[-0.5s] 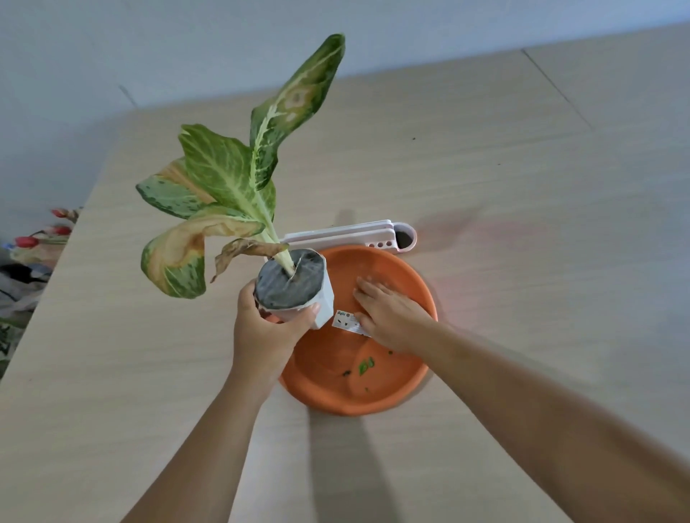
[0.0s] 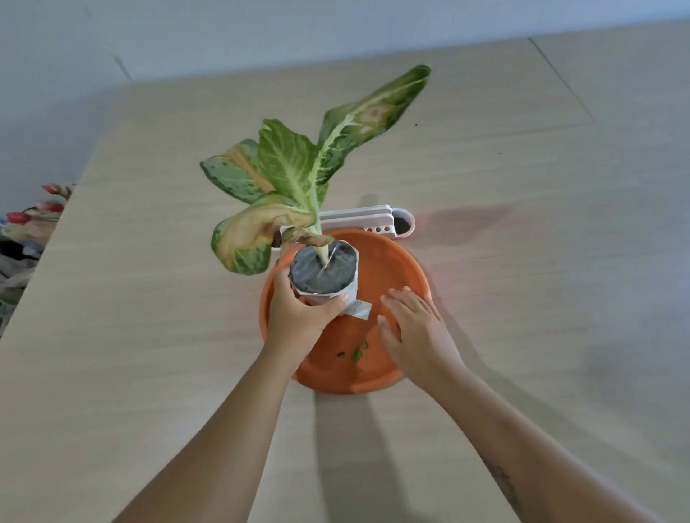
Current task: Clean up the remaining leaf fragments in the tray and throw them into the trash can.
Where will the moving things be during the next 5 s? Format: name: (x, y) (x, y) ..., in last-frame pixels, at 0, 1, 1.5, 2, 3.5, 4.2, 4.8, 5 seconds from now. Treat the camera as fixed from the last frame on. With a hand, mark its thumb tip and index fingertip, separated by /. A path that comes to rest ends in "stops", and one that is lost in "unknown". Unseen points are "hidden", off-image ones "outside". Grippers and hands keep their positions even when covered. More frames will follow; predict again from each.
leafy plant in white pot: (322, 259) (343, 259) stops
narrow leaf fragment: (341, 354) (341, 354) (342, 357) (349, 355) (359, 353) (337, 332) (331, 346) (332, 345)
small green leaf fragments: (358, 352) (361, 349) (373, 342) (380, 344) (391, 327) (394, 320) (386, 336) (383, 334)
left hand: (350, 297)/(306, 258) (360, 367)/(349, 347) (341, 343)/(339, 341) (344, 351)/(342, 353) (352, 351)/(352, 352) (331, 331)/(331, 332) (325, 345)/(325, 349) (325, 343)/(325, 347)
right hand: (384, 319)/(384, 298) (368, 357)/(357, 338) (375, 338)/(373, 334) (392, 313)/(395, 315) (389, 320)/(392, 321) (395, 316)/(394, 321) (390, 327)/(387, 335) (394, 325)/(387, 334)

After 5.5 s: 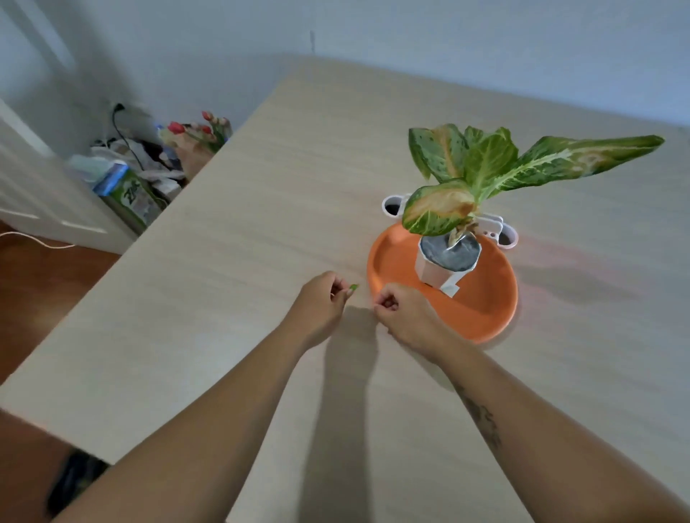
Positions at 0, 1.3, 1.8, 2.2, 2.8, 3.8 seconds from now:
narrow leaf fragment: (353, 288) outside hidden hidden hidden hidden
left hand: (350, 287)/(345, 295) outside (16, 506)/(21, 507) outside outside (327, 408)/(321, 354)
right hand: (375, 307)/(375, 309) outside (52, 455)/(45, 464) (5, 458)/(15, 447) outside (425, 431)/(446, 395)

